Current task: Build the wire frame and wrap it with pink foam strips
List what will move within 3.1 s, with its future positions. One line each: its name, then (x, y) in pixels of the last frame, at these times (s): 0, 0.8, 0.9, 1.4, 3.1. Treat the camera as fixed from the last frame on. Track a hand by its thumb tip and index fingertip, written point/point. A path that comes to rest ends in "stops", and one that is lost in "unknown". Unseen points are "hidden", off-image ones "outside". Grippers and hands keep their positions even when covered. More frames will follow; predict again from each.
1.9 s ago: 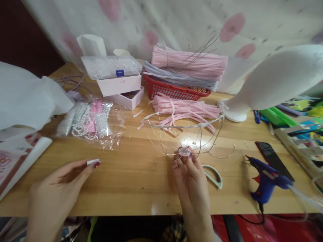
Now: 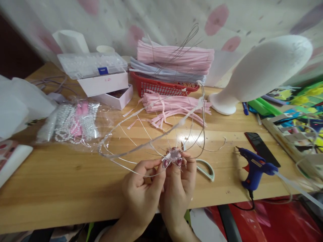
wire dome frame with pink hub: (172, 153) (175, 150) (175, 150) (173, 149) (177, 144)
small white square piece: (167, 157) (170, 157) (170, 157) (167, 159) (85, 160)
left hand: (162, 165)/(163, 165) (166, 163)/(167, 163) (166, 162)/(167, 162) (162, 163)/(164, 166) (85, 157)/(83, 161)
right hand: (175, 159)/(179, 156) (180, 157)/(180, 154) (179, 157)/(180, 154) (177, 155)/(180, 152) (180, 150)/(183, 147)

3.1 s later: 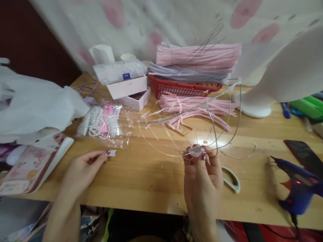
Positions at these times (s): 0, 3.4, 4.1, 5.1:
wire dome frame with pink hub: (196, 147) (177, 155) (183, 155) (178, 153)
small white square piece: (112, 153) (118, 153) stops
right hand: (199, 153)/(203, 150) (203, 158)/(196, 155) (213, 158)/(207, 159) (208, 161)/(199, 155)

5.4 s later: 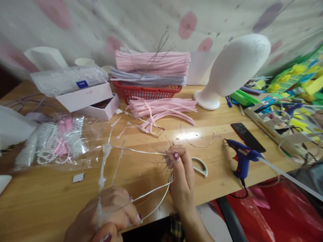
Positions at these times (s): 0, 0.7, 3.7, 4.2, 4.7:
wire dome frame with pink hub: (149, 160) (135, 159) (152, 166) (151, 162) (150, 163)
left hand: (96, 227)/(118, 234) (66, 192)/(88, 213) (110, 239)/outside unknown
right hand: (176, 154)/(167, 161) (189, 141)/(188, 166) (184, 162)/(167, 151) (183, 159)/(165, 159) (178, 154)/(162, 161)

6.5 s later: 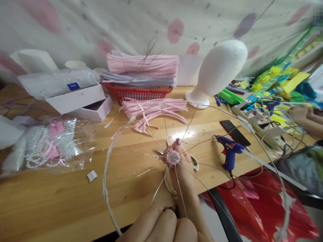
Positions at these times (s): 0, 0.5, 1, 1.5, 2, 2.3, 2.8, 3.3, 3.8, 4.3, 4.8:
wire dome frame with pink hub: (173, 158) (172, 158) (150, 156) (136, 157) (138, 159) (138, 158) (138, 159) (142, 161) (124, 173) (116, 160) (105, 142)
scissors with pale green handles: (189, 163) (189, 163) (189, 163) (189, 163) (189, 163) (189, 163) (189, 163) (189, 163) (172, 172) (177, 170) (193, 170)
right hand: (175, 139)/(171, 153) (172, 140)/(169, 149) (178, 138)/(172, 148) (174, 141)/(170, 153) (169, 154)/(167, 159) (156, 157)/(150, 151) (143, 144)/(136, 156) (146, 152)/(141, 166) (165, 165)/(166, 157) (175, 179)/(180, 167) (191, 175)/(189, 167)

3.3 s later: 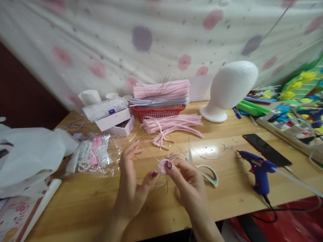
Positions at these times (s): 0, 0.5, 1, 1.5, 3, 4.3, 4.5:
wire dome frame with pink hub: (163, 169) (147, 181) (140, 170) (136, 152) (194, 200) (178, 185) (176, 192)
scissors with pale green handles: (202, 173) (191, 189) (197, 188) (213, 186) stops
left hand: (152, 168)/(144, 153) (142, 164)/(141, 163) (135, 147)/(136, 143) (125, 156)/(130, 148) (134, 176)/(131, 170) (61, 212)/(73, 208) (26, 226)/(31, 237)
right hand: (166, 161)/(162, 174) (183, 179)/(184, 171) (194, 196)/(199, 183) (211, 192)/(209, 184) (221, 184)/(216, 181) (212, 177)/(209, 179) (204, 180)/(200, 181)

